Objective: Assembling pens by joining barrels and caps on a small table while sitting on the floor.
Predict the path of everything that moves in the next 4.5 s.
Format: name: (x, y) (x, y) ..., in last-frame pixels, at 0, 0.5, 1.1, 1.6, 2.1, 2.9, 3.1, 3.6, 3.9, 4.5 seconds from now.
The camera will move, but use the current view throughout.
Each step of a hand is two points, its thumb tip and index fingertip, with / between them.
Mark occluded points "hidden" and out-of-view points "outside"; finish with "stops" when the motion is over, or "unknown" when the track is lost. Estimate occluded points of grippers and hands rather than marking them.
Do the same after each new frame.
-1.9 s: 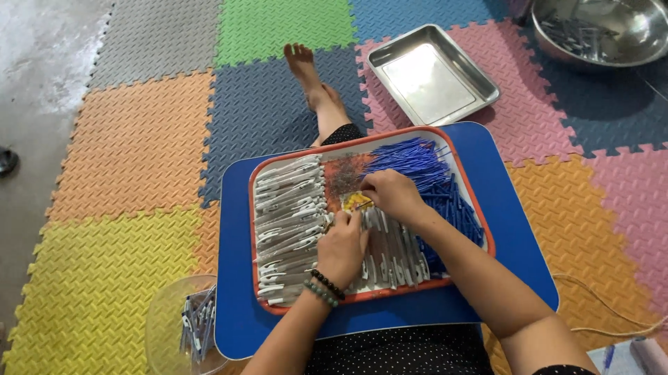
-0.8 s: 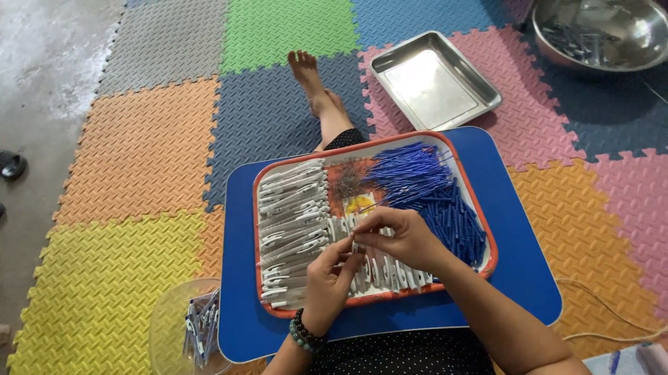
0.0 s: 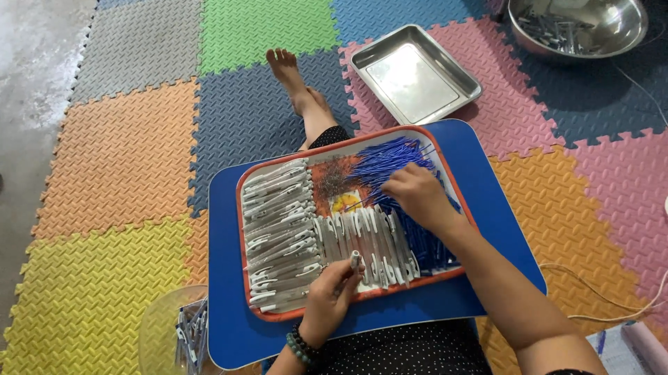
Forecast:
grey pen barrel with white clip: (353, 265) (336, 244) (346, 249) (346, 248) (361, 256) (351, 253) (357, 254) (363, 256) stops
thin blue ink refill: hidden hidden (354, 207) (363, 226) hidden hidden hidden hidden hidden hidden
blue pen plunger cap: hidden hidden hidden hidden hidden (398, 210) (378, 230) (380, 235) (378, 237) (376, 243)
left hand: (360, 279)/(359, 261) (350, 264)/(337, 240) (354, 267)/(345, 247) (351, 270)/(343, 246) (357, 278)/(361, 253) (353, 275)/(352, 255) (356, 277)/(357, 257) (355, 280)/(359, 261) (352, 282)/(357, 267) (350, 285)/(353, 274)
right hand: (387, 191)/(385, 188) (374, 190)/(371, 184) (357, 215)/(353, 204) (388, 220)/(378, 215) (389, 241)/(365, 237) (415, 216)/(404, 207) (387, 237)/(384, 227) (382, 241)/(380, 222) (387, 231)/(383, 223) (381, 245)/(373, 240)

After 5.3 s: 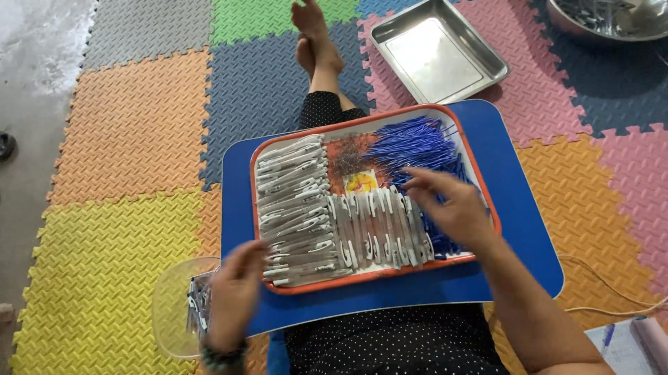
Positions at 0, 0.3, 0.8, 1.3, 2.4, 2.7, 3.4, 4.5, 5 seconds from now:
grey pen barrel with white clip: (214, 284) (176, 294) hidden hidden hidden hidden hidden hidden hidden
grey pen barrel with white clip: hidden hidden hidden hidden (354, 233) (353, 243) (337, 235) (350, 238) (359, 240)
thin blue ink refill: hidden hidden hidden hidden hidden hidden hidden (378, 211) (368, 229)
left hand: (264, 261)/(263, 242) (172, 313)/(169, 312) (336, 254)/(338, 238) (409, 267)/(411, 262) (357, 242)/(357, 226) (353, 249)/(357, 235) (342, 251)/(340, 221) (347, 249)/(354, 231) (355, 251)/(365, 232)
right hand: (413, 198)/(407, 169) (472, 184)/(472, 167) (357, 186)/(365, 177) (361, 184)/(361, 178) (372, 232)/(363, 223) (372, 242)/(363, 238) (434, 170)/(428, 166) (411, 193)/(401, 190) (425, 191)/(420, 180)

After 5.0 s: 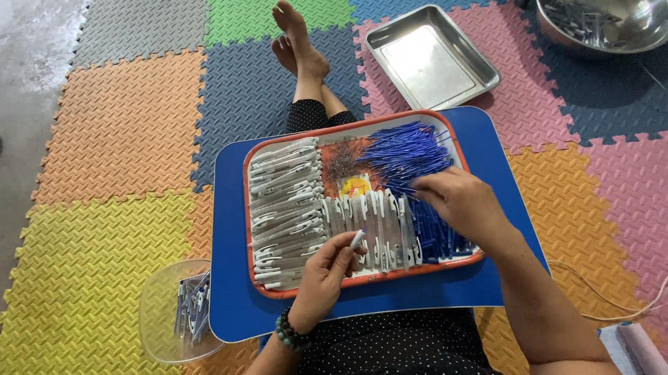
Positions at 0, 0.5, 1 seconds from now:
right hand: (421, 195)/(417, 185) (431, 215)/(440, 214) (408, 205)/(408, 172)

